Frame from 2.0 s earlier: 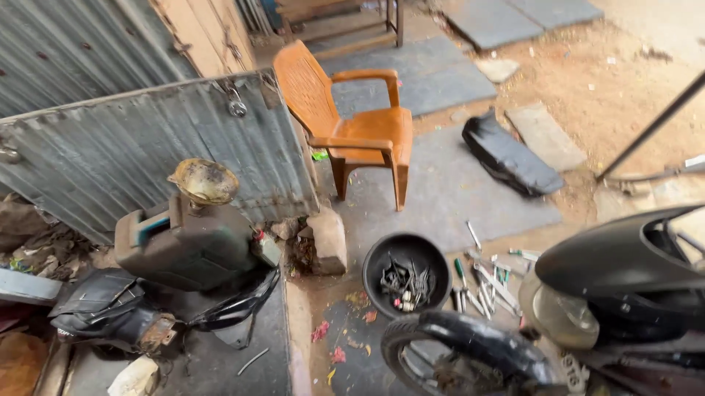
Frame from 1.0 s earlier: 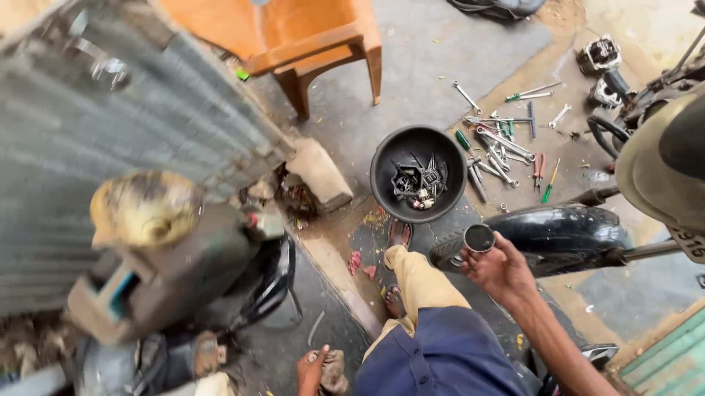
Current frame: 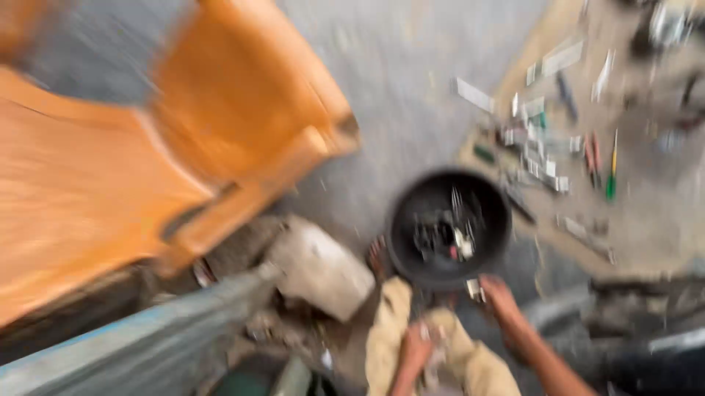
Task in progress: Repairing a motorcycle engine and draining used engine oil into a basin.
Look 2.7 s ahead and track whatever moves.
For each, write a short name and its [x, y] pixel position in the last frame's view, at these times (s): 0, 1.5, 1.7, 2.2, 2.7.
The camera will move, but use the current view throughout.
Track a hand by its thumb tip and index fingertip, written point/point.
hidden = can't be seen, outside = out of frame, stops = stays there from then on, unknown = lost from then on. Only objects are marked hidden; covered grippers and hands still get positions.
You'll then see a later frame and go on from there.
dirty beige rag: [433, 350] [488, 388] [480, 376] outside outside
left hand: [441, 333]/[430, 334] outside/[479, 365] [481, 380]/[475, 360] outside outside
right hand: [485, 286]/[481, 283] [510, 382]/[475, 376] outside outside outside

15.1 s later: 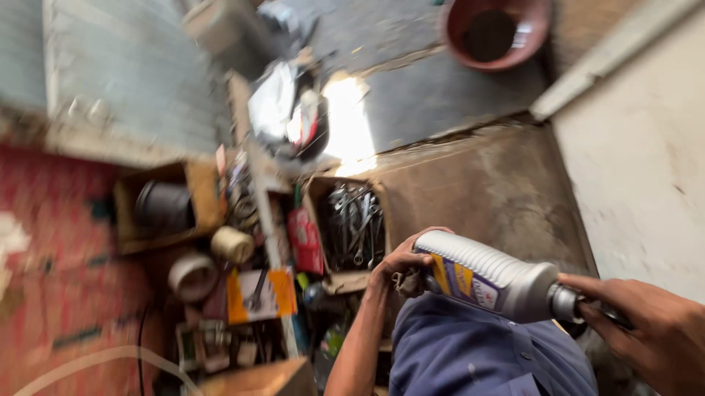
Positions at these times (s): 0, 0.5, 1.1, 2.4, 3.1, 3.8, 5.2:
dirty beige rag: [409, 283] [475, 257] [510, 236] [427, 355] hidden hidden hidden
grey plastic oil bottle: [487, 279] [529, 210] [524, 169] [388, 332] [375, 324] [462, 390] [439, 291]
black bottle cap: [613, 316] [608, 222] [602, 121] [381, 226] [350, 317] hidden [452, 308]
left hand: [431, 263]/[451, 233] [520, 245]/[531, 172] [540, 195]/[507, 147] [403, 323]/[369, 337] [394, 325]/[345, 323] [473, 372]/outside [425, 283]/[449, 302]
right hand: [587, 310]/[569, 276] [588, 201]/[540, 192] [588, 150]/[566, 146] [374, 214]/[372, 229] [344, 306]/[351, 305] [255, 325]/[214, 324] [399, 159]/[391, 171]

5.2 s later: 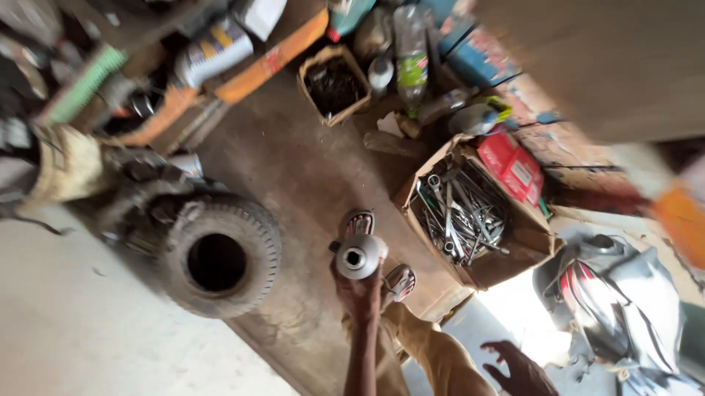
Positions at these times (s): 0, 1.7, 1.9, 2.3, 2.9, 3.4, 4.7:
grey plastic oil bottle: [359, 257] [394, 223] [394, 222] [399, 237] [447, 304] [481, 382] outside
black bottle cap: [335, 246] [379, 219] [376, 218] [378, 227] [435, 275] [481, 351] outside
small red-rimmed funnel: hidden hidden hidden [508, 233] [520, 334] outside outside
left hand: [381, 259]/[341, 251] [400, 234]/[379, 211] [401, 229]/[381, 210] [408, 244]/[385, 227] [440, 328]/[445, 285] [458, 387]/[492, 367] outside

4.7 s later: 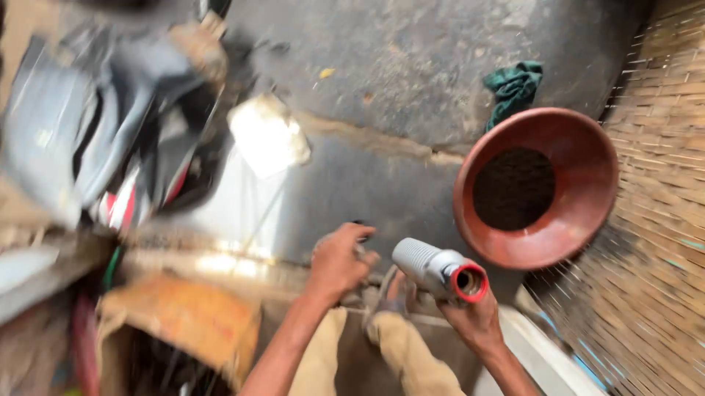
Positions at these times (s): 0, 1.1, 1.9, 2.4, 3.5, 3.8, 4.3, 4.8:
dirty beige rag: [358, 255] [361, 129] [364, 185] [358, 181] [397, 127] [383, 134] [369, 129] [361, 128]
grey plastic oil bottle: [430, 267] [408, 202] [412, 197] [411, 193] [415, 201] stops
black bottle cap: [361, 232] hidden [389, 163] stops
small red-rimmed funnel: [468, 283] [431, 221] stops
reddish-brown plastic basin: [535, 188] [535, 188] [533, 199] [522, 184] [600, 124] [558, 121] [538, 93] [532, 96]
left hand: [376, 265]/[377, 232] [367, 134]/[373, 129] [389, 199]/[422, 169] [389, 195]/[405, 157] [456, 100]/[455, 72] [438, 110]/[435, 84] [406, 102]/[407, 87] [399, 105]/[401, 82]
right hand: [437, 301]/[452, 266] [410, 220]/[440, 202] [520, 252]/[521, 242] [536, 238]/[539, 230] [555, 222]/[553, 216] [532, 213]/[532, 203] [522, 189]/[528, 187] [516, 189]/[519, 190]

